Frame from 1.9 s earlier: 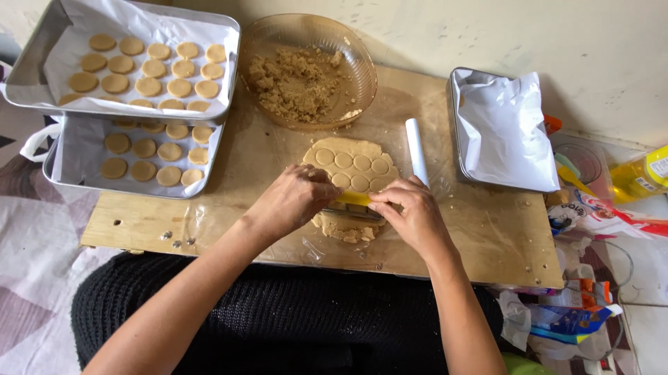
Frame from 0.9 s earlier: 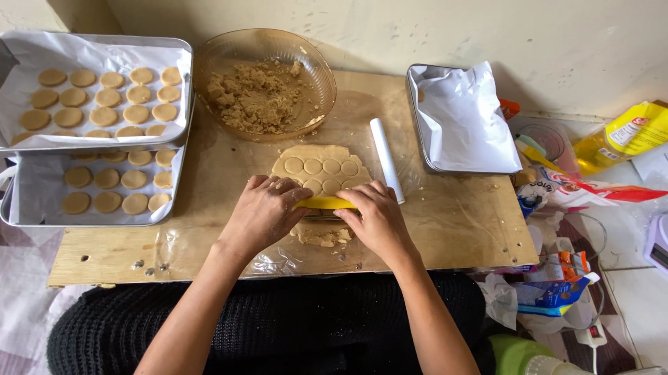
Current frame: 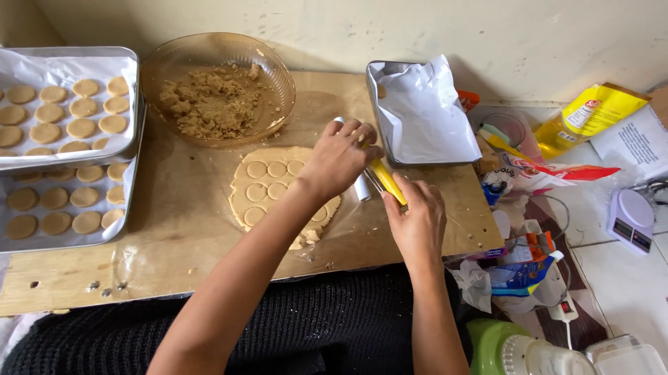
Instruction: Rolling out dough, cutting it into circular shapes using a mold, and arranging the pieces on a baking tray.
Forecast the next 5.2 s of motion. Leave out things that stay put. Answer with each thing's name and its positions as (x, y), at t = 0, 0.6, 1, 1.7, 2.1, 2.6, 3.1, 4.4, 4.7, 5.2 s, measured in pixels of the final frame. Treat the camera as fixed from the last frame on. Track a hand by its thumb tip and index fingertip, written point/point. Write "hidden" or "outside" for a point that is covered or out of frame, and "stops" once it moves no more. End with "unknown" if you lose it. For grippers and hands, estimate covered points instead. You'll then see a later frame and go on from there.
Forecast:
yellow-handled metal cookie cutter: (384, 182) (386, 185) (378, 179) (371, 175) stops
left hand: (368, 158)/(375, 155) (372, 161)/(381, 158) (313, 153)/(320, 147) (298, 152)/(310, 139) (303, 157)/(305, 157) (306, 158)/(308, 156) (302, 152)/(306, 148) (285, 180)/(297, 172) (285, 166)/(297, 158) (283, 181)/(296, 175)
right hand: (386, 195)/(395, 176) (380, 193)/(392, 180) (379, 189)/(397, 172) (326, 151)/(313, 131) (327, 159)/(310, 137) (318, 158)/(304, 140) (325, 157)/(317, 144) (330, 171)/(319, 150) stops

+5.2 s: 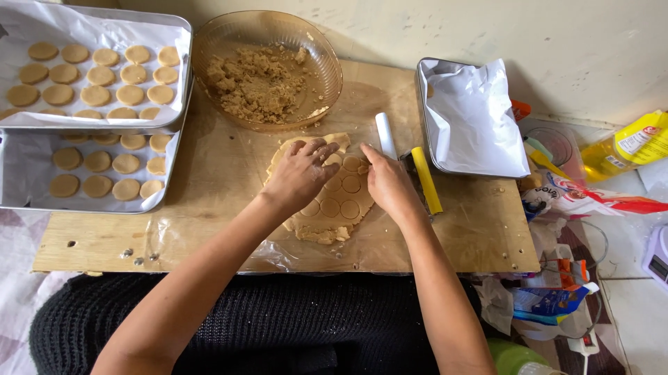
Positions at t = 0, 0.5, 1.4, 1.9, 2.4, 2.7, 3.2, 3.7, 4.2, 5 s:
round dough cutout: (353, 164) (353, 164) (353, 164) (353, 164) (353, 164) (353, 164) (353, 164) (350, 162) (350, 159) (412, 108)
left hand: (321, 173)/(335, 169) (342, 134)/(344, 134) (341, 152)/(356, 149) (337, 167)/(354, 160) (331, 172)/(349, 159) (332, 175)/(340, 165) (335, 168)/(342, 160) (339, 159)/(344, 155) (328, 153)/(345, 144) (379, 127)/(399, 113)
right hand: (374, 168)/(360, 145) (367, 163)/(358, 154) (358, 177)/(354, 143) (360, 173)/(362, 156) (365, 181)/(361, 159) (370, 158)/(356, 142) (368, 166)/(359, 162) (345, 166)/(350, 161) (345, 170)/(347, 161) (412, 111)/(412, 101)

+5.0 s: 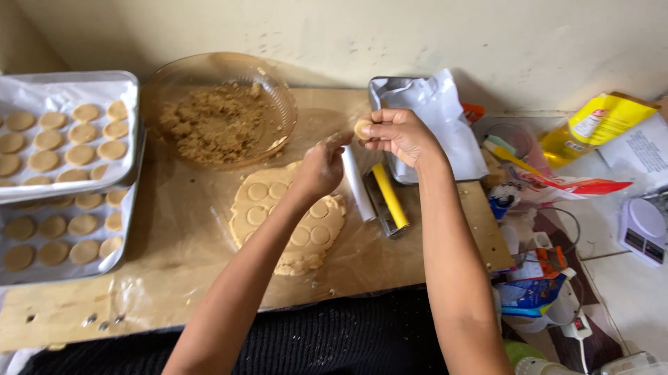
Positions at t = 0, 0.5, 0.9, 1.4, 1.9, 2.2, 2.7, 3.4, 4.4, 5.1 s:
round dough cutout: (363, 129) (409, 103) (403, 107) hidden hidden hidden hidden (396, 107) stops
left hand: (336, 151)/(353, 134) (388, 106)/(394, 87) (398, 100)/(397, 82) (397, 97)/(395, 79) (398, 102)/(394, 82) (402, 107)/(392, 80) (394, 93)/(406, 77) (345, 119)/(360, 99) (276, 193)/(282, 178) (280, 190)/(283, 173)
right hand: (363, 132)/(362, 122) (405, 103)/(407, 94) (392, 103)/(397, 99) (391, 102)/(395, 100) (397, 106)/(397, 98) (401, 107)/(402, 96) (411, 110)/(410, 114) (399, 139)/(395, 137) (320, 180)/(309, 183) (312, 186)/(307, 185)

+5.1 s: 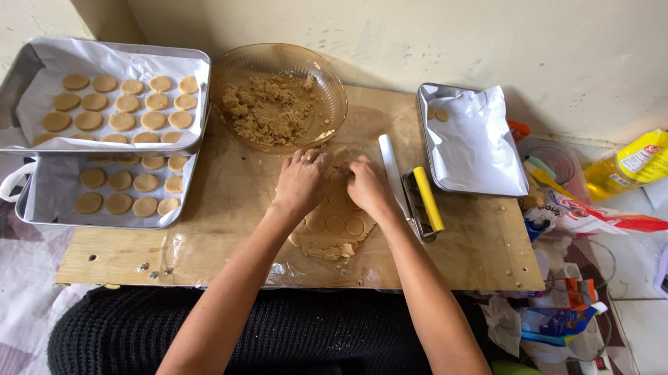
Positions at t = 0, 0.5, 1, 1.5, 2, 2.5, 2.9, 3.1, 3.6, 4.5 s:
round dough cutout: (337, 177) (337, 177) (337, 177) (337, 177) (337, 180) (338, 179) (344, 172) (346, 169) (350, 167) (381, 158)
left hand: (321, 178)/(327, 163) (317, 174)/(326, 161) (321, 180)/(326, 173) (324, 181)/(332, 174) (324, 180)/(331, 170) (325, 178)/(332, 169) (325, 171)/(340, 162) (324, 170)/(338, 159) (337, 166)/(342, 154) (386, 157)/(380, 150)
right hand: (352, 179)/(346, 178) (346, 159)/(346, 138) (355, 180)/(345, 174) (351, 179)/(343, 172) (349, 181)/(340, 176) (332, 186)/(335, 177) (338, 174)/(341, 166) (342, 169)/(343, 161) (348, 167)/(344, 154) (380, 152)/(378, 147)

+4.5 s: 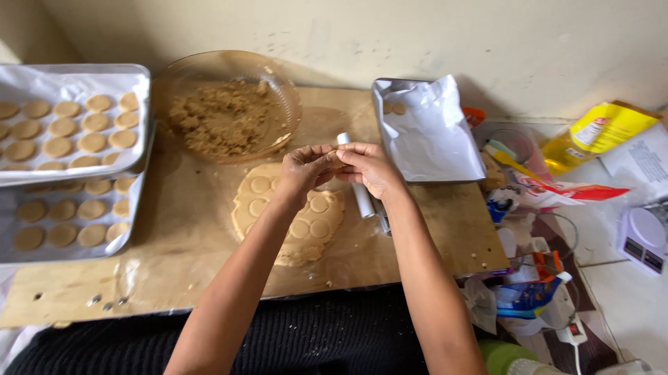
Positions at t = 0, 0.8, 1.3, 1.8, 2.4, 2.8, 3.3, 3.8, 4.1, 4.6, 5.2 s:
round dough cutout: (335, 158) (431, 103) (424, 102) (415, 106) stops
left hand: (340, 157)/(335, 150) (420, 103)/(422, 90) (411, 97)/(417, 86) (418, 88)/(418, 81) (414, 90)/(416, 81) (413, 86)/(421, 78) (336, 123)/(345, 121) (272, 182)/(278, 174) (276, 190)/(284, 175) (309, 197)/(319, 161) (315, 195)/(323, 183)
right hand: (335, 153)/(333, 148) (430, 98)/(433, 95) (415, 103)/(418, 99) (412, 105)/(414, 102) (420, 109)/(417, 102) (433, 78)/(434, 74) (368, 115)/(361, 105) (314, 175)/(305, 170) (318, 176)/(302, 174) (340, 197)/(329, 178) (335, 200)/(332, 199)

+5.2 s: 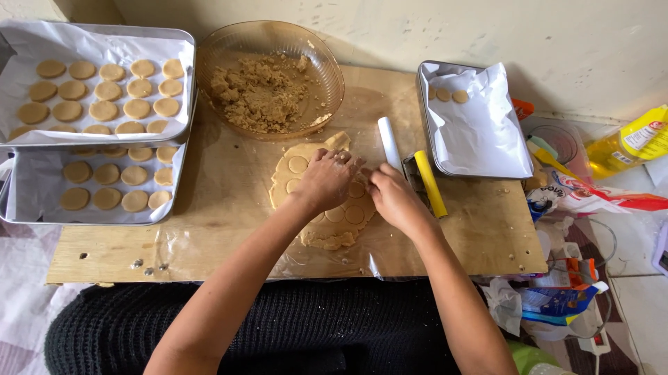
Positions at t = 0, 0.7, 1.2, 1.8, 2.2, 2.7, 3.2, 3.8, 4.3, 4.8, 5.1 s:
round dough cutout: (357, 190) (357, 190) (357, 190) (356, 190) (355, 188) (355, 187) (380, 156) (496, 90) (477, 94) stops
left hand: (348, 182)/(357, 170) (351, 173)/(350, 174) (346, 175)/(357, 151) (343, 175)/(356, 145) (331, 166)/(348, 145) (332, 164)/(353, 145) (363, 150)/(373, 133) (462, 93)/(465, 86) (465, 89)/(468, 78) (474, 90)/(470, 75) (473, 89)/(471, 74)
right hand: (369, 188)/(366, 187) (374, 199)/(373, 203) (370, 189)/(363, 179) (349, 190)/(352, 176) (347, 192)/(350, 187) (349, 196)/(351, 190) (375, 159)/(375, 147) (488, 93)/(491, 82) (471, 96)/(473, 89) (490, 88)/(483, 83) (489, 95)/(479, 94)

